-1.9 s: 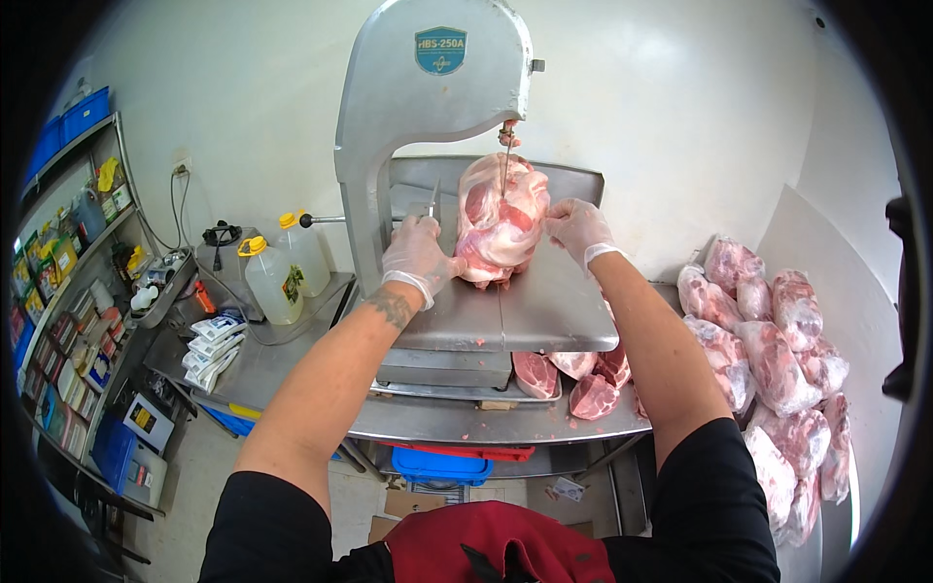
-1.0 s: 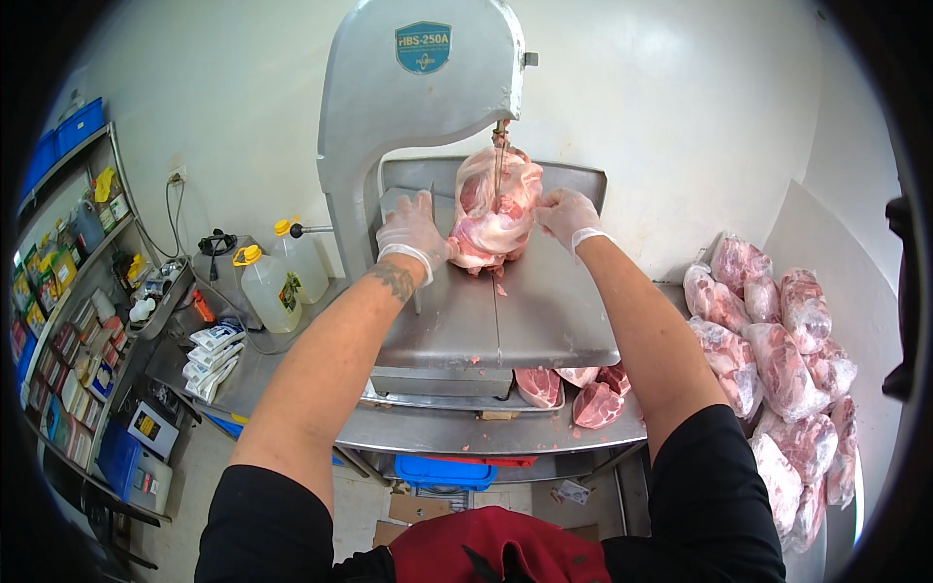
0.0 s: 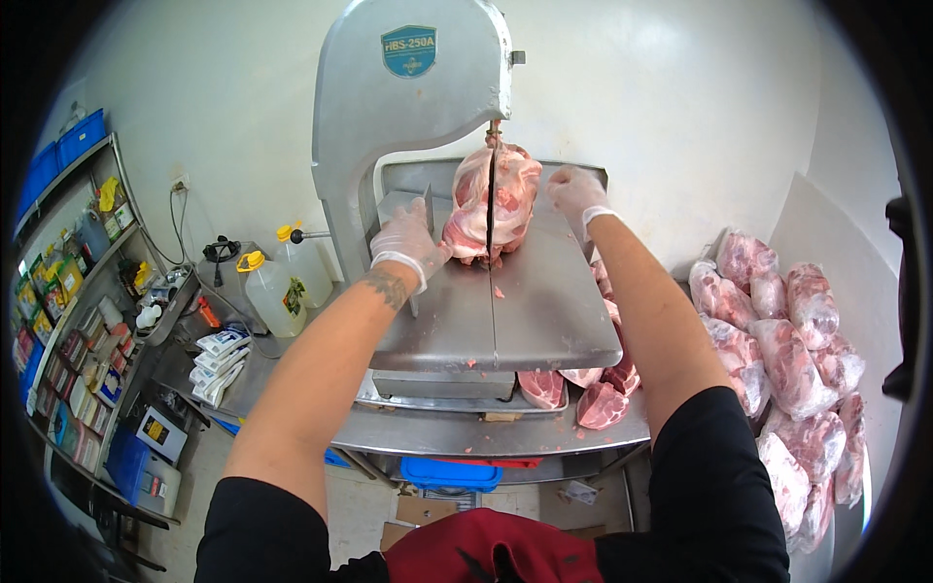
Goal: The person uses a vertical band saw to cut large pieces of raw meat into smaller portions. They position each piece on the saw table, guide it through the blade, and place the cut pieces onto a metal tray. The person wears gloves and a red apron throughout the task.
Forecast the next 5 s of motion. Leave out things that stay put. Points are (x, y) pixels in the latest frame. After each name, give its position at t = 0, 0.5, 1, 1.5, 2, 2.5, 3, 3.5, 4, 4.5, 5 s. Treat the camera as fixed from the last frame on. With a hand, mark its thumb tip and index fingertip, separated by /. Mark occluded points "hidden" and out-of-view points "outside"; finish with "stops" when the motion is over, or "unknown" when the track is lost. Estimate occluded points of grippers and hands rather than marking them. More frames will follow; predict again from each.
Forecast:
large raw pork piece: (474, 207) (459, 219) (477, 223) (522, 229) (595, 279) (595, 279) (595, 279) (595, 279) (585, 281) (585, 296) (642, 286)
large raw pork slab: (515, 201) (497, 209) (506, 221) (548, 236) (607, 287) stops
left hand: (439, 249)/(414, 216) (543, 449)/(539, 440) (608, 423)/(596, 396) (643, 398)/(624, 355) (629, 366)/(597, 334) (597, 452)/(602, 435) (576, 442)/(594, 429) (589, 427)/(601, 398) (590, 291)/(582, 290) (580, 333)/(574, 313) (644, 349)/(618, 314)
right hand: (545, 187)/(551, 183) (464, 161)/(456, 157) (494, 173)/(479, 174) (550, 184)/(533, 176) (616, 366)/(634, 338) (618, 394)/(642, 355) (631, 368)/(662, 328) (623, 276)/(613, 290) (599, 269)/(592, 293) (596, 304)/(595, 300) (653, 308)/(646, 283)

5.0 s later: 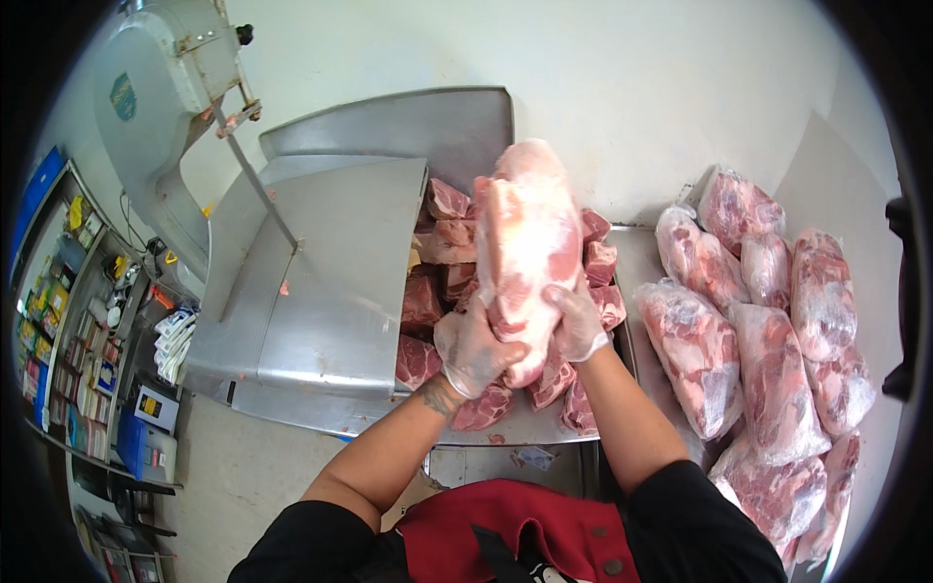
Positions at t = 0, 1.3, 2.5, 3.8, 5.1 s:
large raw pork piece: (528, 255) (321, 311) (325, 263) (352, 195) (304, 281)
left hand: (529, 344)/(502, 289) (223, 354)/(212, 342) (224, 315)/(224, 305) (224, 315)/(223, 306) (226, 319)/(224, 297)
right hand: (542, 289)/(556, 243) (408, 357)/(389, 234) (402, 304)/(407, 202) (404, 230)/(423, 167) (372, 311)/(372, 237)

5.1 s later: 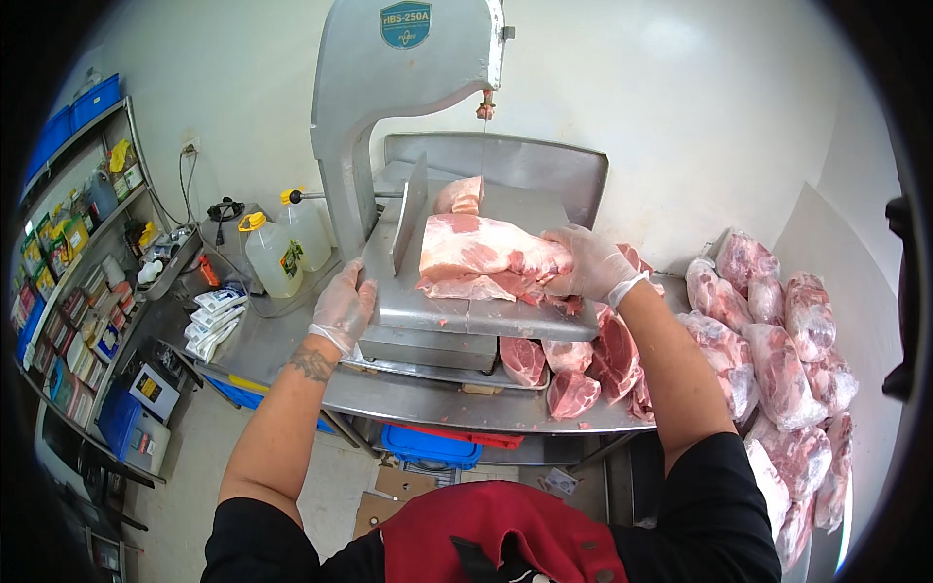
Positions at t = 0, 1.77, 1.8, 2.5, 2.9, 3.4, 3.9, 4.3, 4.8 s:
large raw pork piece: (493, 257) (518, 208) (518, 208) (498, 279) (494, 272) (473, 250) (476, 233) (477, 221) (508, 207)
left hand: (366, 284)/(359, 264) (363, 292)/(355, 271) (363, 291)/(354, 270) (384, 284)/(369, 245) (434, 286)/(431, 252) (422, 273)/(426, 230) (425, 253)/(426, 214) (427, 237)/(424, 195) (431, 206)/(410, 169)
right hand: (550, 288)/(548, 236) (542, 229)/(550, 206) (543, 227)/(551, 207) (523, 305)/(527, 249) (529, 288)/(543, 250) (531, 264)/(539, 245) (528, 243)/(534, 230) (529, 233)/(535, 219) (535, 210)/(544, 205)

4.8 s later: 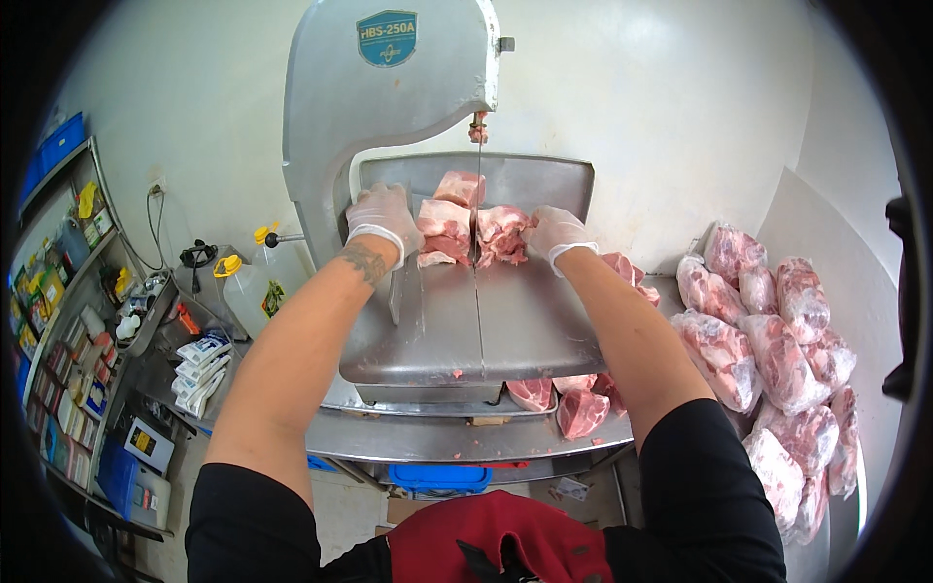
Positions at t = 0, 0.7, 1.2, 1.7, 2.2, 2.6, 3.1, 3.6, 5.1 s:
large raw pork slab: (618, 270) (618, 270) (618, 270) (617, 296) (621, 295) (671, 264) (771, 317) (784, 333) (525, 306)
left hand: (421, 239)/(393, 200) (354, 464)/(352, 465) (564, 451)/(566, 413) (564, 334)/(541, 324) (579, 320)/(569, 306) (622, 324)/(624, 285) (699, 403)/(722, 341) (630, 406)/(636, 325) (430, 343)/(432, 312)
right hand: (529, 232)/(536, 225) (633, 343)/(646, 326) (635, 374)/(658, 349) (616, 299)/(608, 298) (601, 310)/(594, 299) (650, 306)/(634, 278) (749, 362)/(713, 335) (736, 354)/(699, 321) (586, 327)/(588, 247)

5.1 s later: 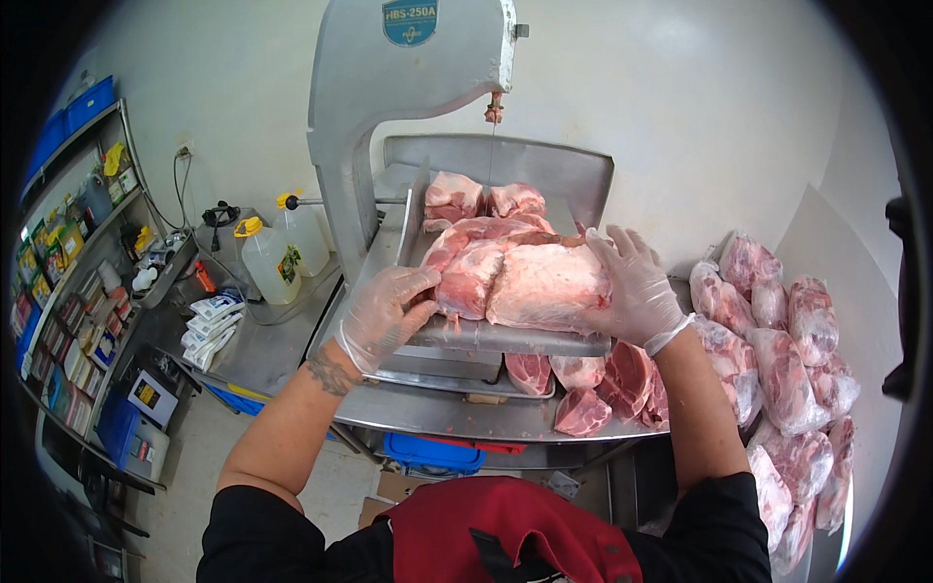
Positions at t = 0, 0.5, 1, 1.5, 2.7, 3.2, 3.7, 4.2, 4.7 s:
large raw pork slab: (518, 274) (511, 267) (512, 255) (512, 242) (529, 214) (542, 222) (556, 278) (557, 294) (517, 282)
left hand: (431, 309)/(435, 280) (378, 292)/(373, 265) (380, 295)/(378, 278) (380, 295)/(379, 281) (381, 296)/(380, 280) (383, 296)/(380, 280) (384, 294)/(378, 279) (444, 331)/(435, 283) (433, 299)/(435, 272)
right hand: (584, 311)/(593, 232) (577, 299)/(587, 228) (573, 283)/(584, 215) (569, 266)/(580, 204) (556, 231)/(568, 185) (574, 248)/(578, 192) (602, 328)/(608, 254) (622, 334)/(621, 268) (578, 313)/(576, 257)

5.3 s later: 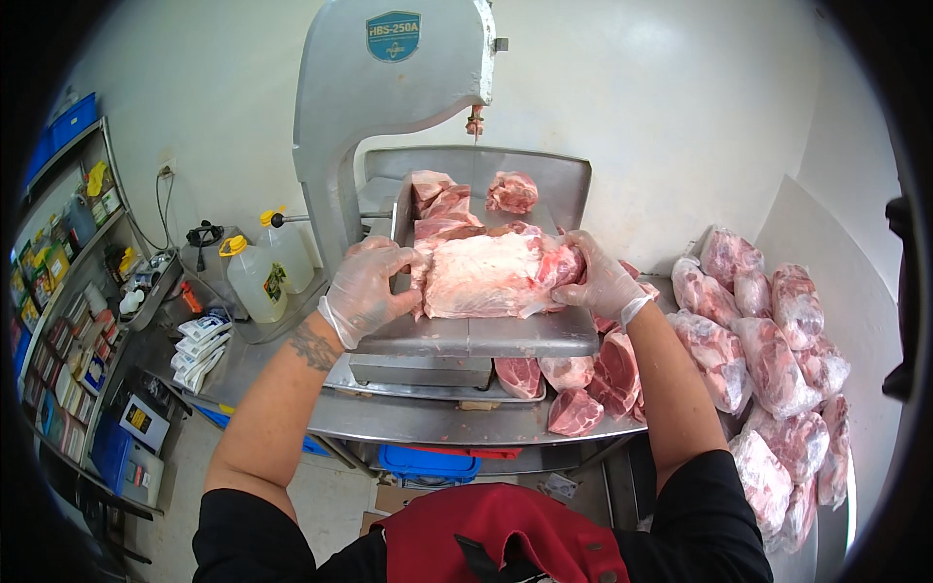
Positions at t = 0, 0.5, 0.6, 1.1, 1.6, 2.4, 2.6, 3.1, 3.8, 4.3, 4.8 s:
large raw pork slab: (496, 273) (494, 263) (494, 261) (494, 244) (491, 222) (525, 282) (496, 298) (482, 280) (472, 258) (472, 235) (474, 218)
left hand: (414, 293)/(418, 261) (414, 284)/(417, 251) (414, 278)/(412, 241) (417, 256)/(389, 209) (417, 225)/(396, 196) (411, 346)/(403, 292) (428, 337)/(429, 276) (419, 305)/(425, 257) (413, 276)/(400, 229) (420, 249)/(389, 209) (423, 222)/(388, 201)
right hand: (555, 297)/(561, 248) (551, 285)/(558, 239) (551, 282)/(558, 237) (547, 262)/(554, 225) (541, 238)/(550, 206) (559, 322)/(567, 271) (545, 328)/(541, 273) (532, 295)/(543, 247) (526, 268)/(535, 240) (522, 247)/(532, 220) (515, 229)/(529, 206)

